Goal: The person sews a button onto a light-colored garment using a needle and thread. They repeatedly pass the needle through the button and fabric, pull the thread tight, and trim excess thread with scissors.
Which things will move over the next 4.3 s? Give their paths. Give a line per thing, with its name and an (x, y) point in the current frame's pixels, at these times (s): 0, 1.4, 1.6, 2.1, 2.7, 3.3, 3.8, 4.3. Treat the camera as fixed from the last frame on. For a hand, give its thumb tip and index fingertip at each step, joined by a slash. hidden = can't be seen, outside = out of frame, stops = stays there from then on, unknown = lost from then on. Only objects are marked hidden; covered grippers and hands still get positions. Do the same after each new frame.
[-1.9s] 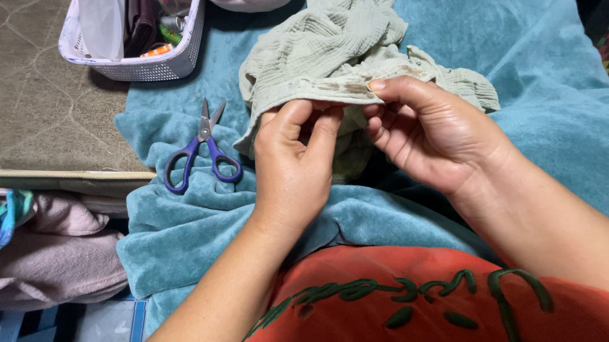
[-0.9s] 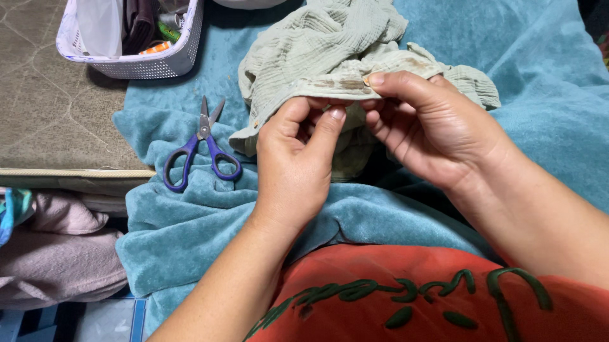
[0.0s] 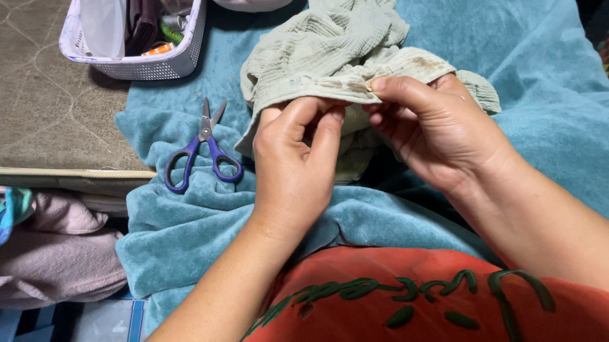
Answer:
needle with orange thread: hidden (335, 106) (338, 105) (336, 102) (343, 101) (351, 97) (350, 96) (338, 96)
left hand: (336, 113)/(335, 105) (343, 107)/(346, 104) (347, 108)/(353, 101) (343, 106)/(349, 102) (346, 105)/(352, 105) (347, 104)/(352, 103) (341, 106)/(346, 94) (339, 95)/(333, 86)
right hand: (381, 83)/(378, 77) (382, 80)/(379, 78) (382, 80)/(377, 80) (387, 77)/(382, 74) (385, 82)/(379, 82) (381, 82)/(374, 86) (380, 81)/(372, 86) (375, 88)/(369, 86)

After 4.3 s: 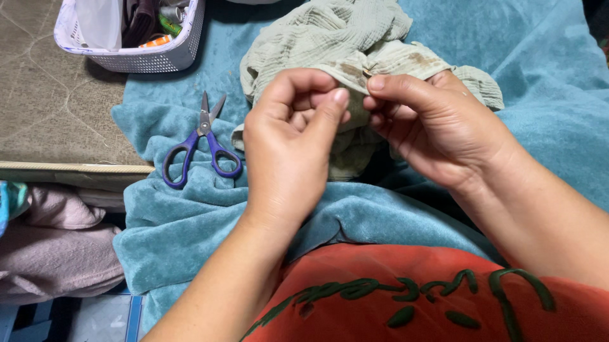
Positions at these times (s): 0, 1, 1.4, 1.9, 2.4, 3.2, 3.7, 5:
pale green shirt: (340, 59) (349, 78) (344, 75) (353, 59) (355, 59) (354, 60) (352, 56) (353, 70)
small wooden button: (367, 75) (380, 79) (391, 73) (373, 85) (370, 78) (364, 86) (365, 75) (390, 60)
needle with orange thread: (342, 89) (185, 62) (247, 69) (369, 82) (358, 82) (354, 87) (362, 73) (161, 98)
left hand: (342, 89)/(337, 80) (189, 68)/(195, 83) (112, 108)/(104, 93) (337, 93)/(339, 84) (343, 98)/(343, 86) (342, 97)/(338, 90) (366, 105)/(351, 93) (149, 99)/(159, 89)
right hand: (378, 83)/(373, 80) (391, 83)/(391, 68) (403, 78)/(403, 63) (388, 85)/(384, 62) (385, 79)/(391, 53) (375, 90)/(383, 60) (384, 79)/(386, 57) (407, 59)/(400, 61)

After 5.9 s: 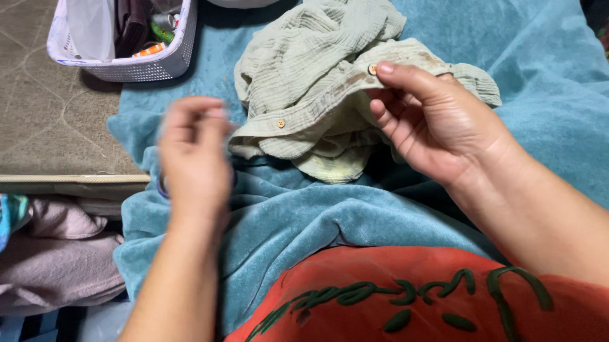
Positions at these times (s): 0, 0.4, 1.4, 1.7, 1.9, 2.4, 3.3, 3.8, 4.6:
pale green shirt: (339, 76) (336, 71) (344, 64) (343, 63) (343, 64) (343, 64) (347, 76) (343, 82) (349, 64)
small wooden button: (373, 69) (360, 82) (375, 82) (375, 80) (370, 89) (366, 86) (363, 90) (383, 83) (366, 88)
needle with orange thread: (278, 106) (351, 108) (354, 99) (352, 98) (349, 104) (350, 100) (263, 64) (298, 75) (355, 93)
left hand: (221, 116)/(221, 110) (343, 115)/(351, 114) (344, 105)/(344, 93) (340, 105)/(343, 93) (340, 107)/(341, 95) (340, 107)/(338, 98) (257, 73)/(261, 71) (27, 128)/(18, 117) (341, 107)/(342, 97)
right hand: (387, 65)/(386, 68) (376, 75)/(375, 77) (384, 84)/(375, 83) (386, 79)/(378, 78) (378, 90)/(372, 89) (377, 85)/(371, 85) (372, 82)/(375, 71) (393, 75)/(397, 63) (378, 87)/(385, 66)

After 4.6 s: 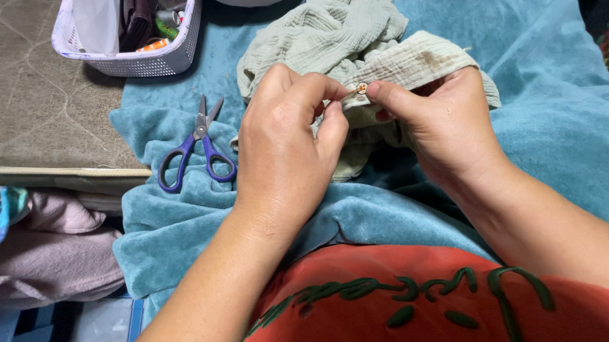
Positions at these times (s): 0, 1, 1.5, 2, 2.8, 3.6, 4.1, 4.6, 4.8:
small wooden button: (362, 88) (361, 79) (344, 99) (355, 84) (364, 84) (373, 68) (369, 66) (364, 74) (361, 76)
needle with orange thread: (350, 93) (360, 69) (344, 91) (319, 106) (199, 112) hidden hidden (349, 107) (354, 105)
left hand: (336, 107)/(337, 97) (358, 149)/(348, 150) (345, 112)/(347, 101) (316, 111)/(316, 108) (194, 111)/(202, 114) (161, 121)/(165, 118) (333, 144)/(345, 128) (346, 113)/(348, 111) (351, 112)/(353, 104)
right hand: (373, 86)/(379, 66) (374, 79)/(375, 73) (356, 101)/(359, 94) (368, 84)/(370, 86) (375, 84)/(380, 83) (384, 70)/(390, 67) (385, 65)/(388, 66) (381, 72)/(382, 72) (376, 75)/(377, 75)

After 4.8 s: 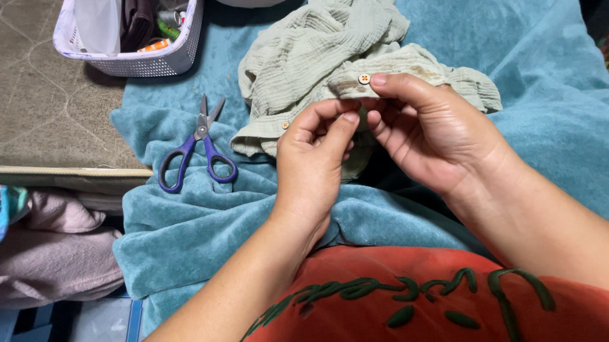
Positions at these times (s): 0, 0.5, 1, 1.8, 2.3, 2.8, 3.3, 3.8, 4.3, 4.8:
small wooden button: (364, 79) (366, 79) (364, 79) (360, 76) (364, 72) (363, 78) (351, 101) (371, 89) (371, 83) (363, 89)
needle with orange thread: (358, 107) (353, 106) (354, 104) (352, 99) (359, 98) (370, 65) (325, 80) (268, 78) (222, 76) (350, 93)
left hand: (354, 114)/(357, 107) (347, 113)/(349, 104) (347, 113)/(352, 103) (349, 107)/(353, 98) (354, 108)/(355, 99) (332, 96)/(326, 93) (327, 72)/(326, 74) (138, 109)/(146, 104) (223, 75)/(224, 71) (336, 100)/(337, 92)
right hand: (380, 78)/(380, 78) (381, 78)/(380, 78) (380, 80)/(378, 79) (378, 80)/(370, 82) (380, 79)/(376, 83) (377, 83)/(376, 86) (366, 101)/(367, 98) (387, 89)/(388, 83) (387, 81)/(387, 81) (379, 87)/(375, 83)

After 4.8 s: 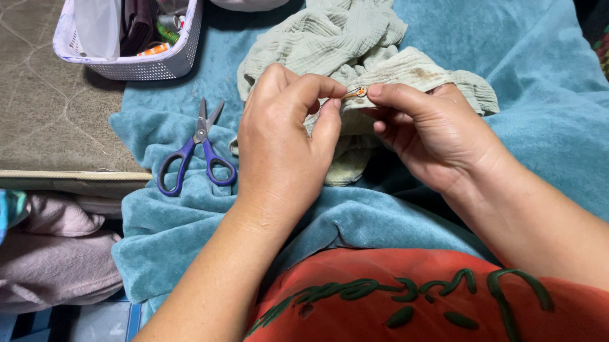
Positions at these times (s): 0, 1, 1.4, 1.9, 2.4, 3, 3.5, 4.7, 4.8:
pale green shirt: (343, 68) (351, 59) (336, 68) (336, 69) (337, 69) (339, 71) (339, 77) (335, 70) (337, 72)
small wooden button: (362, 91) (363, 85) (363, 82) (353, 90) (357, 84) (364, 76) (374, 74) stops
needle with orange thread: (348, 95) (359, 77) (362, 72) (359, 76) (329, 105) (268, 107) (193, 103) (356, 115) (360, 113)
left hand: (335, 102)/(336, 94) (342, 104)/(341, 104) (362, 137)/(348, 147) (341, 99)/(349, 88) (324, 104)/(327, 106) (263, 106)/(283, 97) (189, 97)/(189, 104) (342, 127)/(345, 120) (351, 124)/(355, 118)
right hand: (378, 89)/(374, 85) (364, 99)/(372, 77) (377, 83)/(378, 83) (364, 90)/(361, 91) (370, 87)/(363, 84) (378, 77)/(371, 82) (386, 76)/(380, 78) (388, 73)/(385, 76) (388, 73)/(385, 77)

